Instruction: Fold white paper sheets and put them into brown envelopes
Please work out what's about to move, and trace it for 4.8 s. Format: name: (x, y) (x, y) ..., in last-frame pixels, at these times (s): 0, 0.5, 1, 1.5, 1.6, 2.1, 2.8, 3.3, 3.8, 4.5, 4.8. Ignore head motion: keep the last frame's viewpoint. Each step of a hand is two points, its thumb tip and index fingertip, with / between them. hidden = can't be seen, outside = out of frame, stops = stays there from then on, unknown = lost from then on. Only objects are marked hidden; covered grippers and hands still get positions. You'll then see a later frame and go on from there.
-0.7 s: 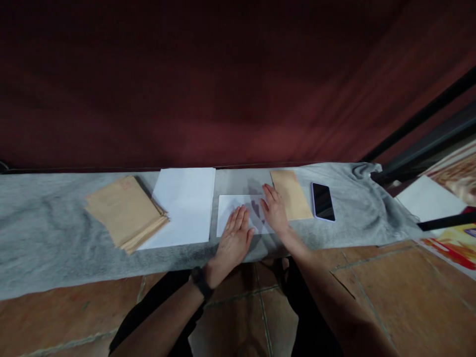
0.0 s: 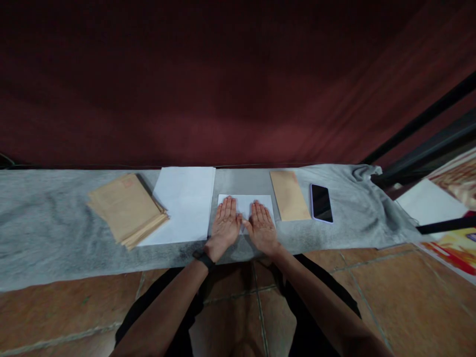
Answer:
left hand: (238, 216)/(234, 201) (233, 215)/(225, 200) (245, 213)/(246, 199) (237, 211)/(233, 197) (236, 212)/(230, 197) (240, 231)/(243, 213) (234, 234)/(226, 215) (248, 226)/(252, 209) (247, 213)/(249, 198) (236, 212)/(231, 197) (236, 219)/(230, 202)
right hand: (244, 222)/(252, 206) (252, 224)/(262, 207) (245, 208)/(246, 199) (247, 209)/(257, 195) (248, 210)/(259, 196) (241, 233)/(245, 214) (257, 237)/(268, 217) (249, 228)/(252, 212) (247, 212)/(249, 201) (252, 214)/(264, 198) (251, 224)/(260, 206)

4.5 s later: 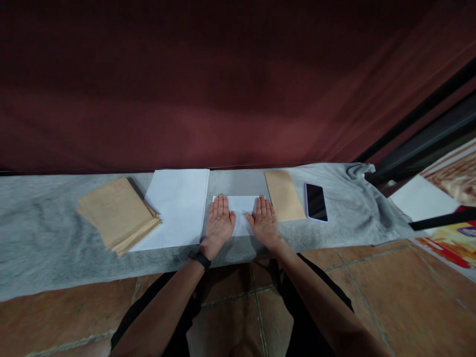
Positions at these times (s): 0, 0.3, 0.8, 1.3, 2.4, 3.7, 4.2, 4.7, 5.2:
left hand: (231, 214)/(225, 199) (230, 221)/(224, 203) (232, 230)/(226, 213) (234, 230)/(223, 212) (241, 235)/(244, 222) (226, 216)/(226, 219) (222, 215)/(220, 206) (222, 216)/(223, 206) (246, 230)/(239, 211)
right hand: (247, 215)/(259, 199) (246, 225)/(254, 207) (247, 239)/(255, 217) (261, 223)/(269, 213) (251, 248)/(243, 240) (257, 215)/(258, 221) (256, 214)/(259, 214) (246, 219)/(246, 208) (243, 232)/(240, 214)

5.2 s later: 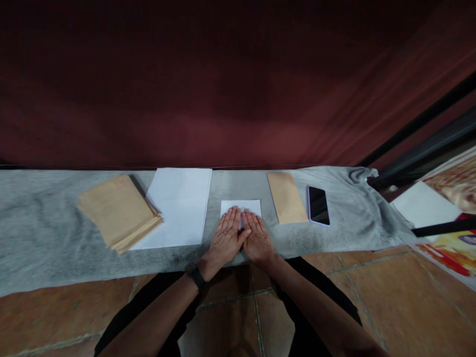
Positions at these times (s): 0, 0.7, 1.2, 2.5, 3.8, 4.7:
left hand: (248, 232)/(241, 211) (245, 221)/(245, 205) (261, 219)/(263, 207) (240, 219)/(233, 203) (261, 229)/(265, 219) (256, 222)/(259, 209)
right hand: (244, 234)/(242, 215) (246, 240)/(248, 222) (239, 254)/(241, 237) unknown

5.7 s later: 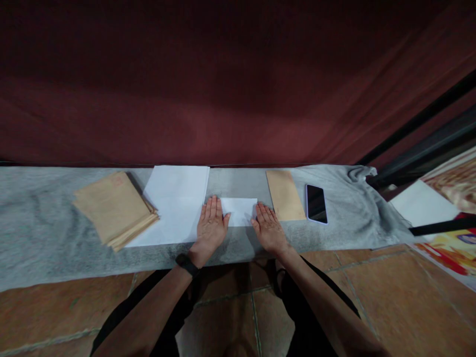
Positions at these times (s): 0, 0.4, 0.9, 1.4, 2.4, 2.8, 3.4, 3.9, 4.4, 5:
folded white paper sheet: (238, 211) (238, 213) (234, 213) (237, 213) (238, 212) (241, 215) (251, 199) (240, 215) stops
left hand: (229, 215)/(221, 199) (247, 229)/(246, 211) (250, 242)/(254, 227) (253, 253)/(255, 229) (230, 220)/(225, 206) (223, 210)/(219, 202) (233, 208)/(227, 195) (224, 215)/(227, 194) (239, 222)/(235, 207) (231, 224)/(224, 207)
right hand: (253, 222)/(256, 206) (244, 219)/(245, 204) (248, 211)/(251, 198) (238, 221)/(230, 214) (251, 208)/(251, 196) (226, 234)/(237, 210) (262, 199)/(254, 196) (261, 210)/(257, 203) (240, 229)/(237, 214) (248, 227)/(255, 209)

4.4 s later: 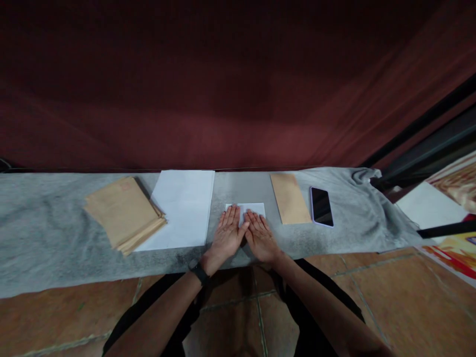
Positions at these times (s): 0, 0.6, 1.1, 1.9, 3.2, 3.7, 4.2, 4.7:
left hand: (245, 225)/(240, 209) (237, 227)/(229, 210) (245, 225)/(247, 207) (242, 221)/(232, 205) (251, 239)/(249, 220) (251, 239)/(248, 220) (249, 248)/(240, 227) (245, 250)/(235, 228)
right hand: (246, 232)/(243, 217) (253, 230)/(260, 212) (246, 222)/(246, 207) (250, 222)/(257, 205) (250, 234)/(255, 216) (253, 229)/(256, 213) stops

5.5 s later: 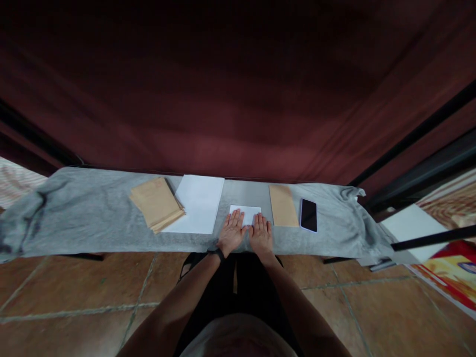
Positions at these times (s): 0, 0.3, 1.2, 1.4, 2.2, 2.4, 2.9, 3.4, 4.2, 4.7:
left hand: (245, 228)/(243, 214) (241, 228)/(244, 214) (244, 226)/(246, 214) (243, 225)/(246, 214) (240, 221)/(235, 209) (237, 225)/(232, 213) (238, 228)/(237, 215) (238, 234)/(235, 221) (236, 221)/(234, 210) (238, 210)/(237, 209)
right hand: (252, 228)/(256, 216) (244, 224)/(246, 215) (250, 222)/(253, 212) (245, 221)/(247, 212) (251, 223)/(258, 211) (251, 223)/(258, 212) (246, 228)/(248, 217) (253, 242)/(258, 227) (246, 222)/(249, 211) (248, 220)/(251, 211)

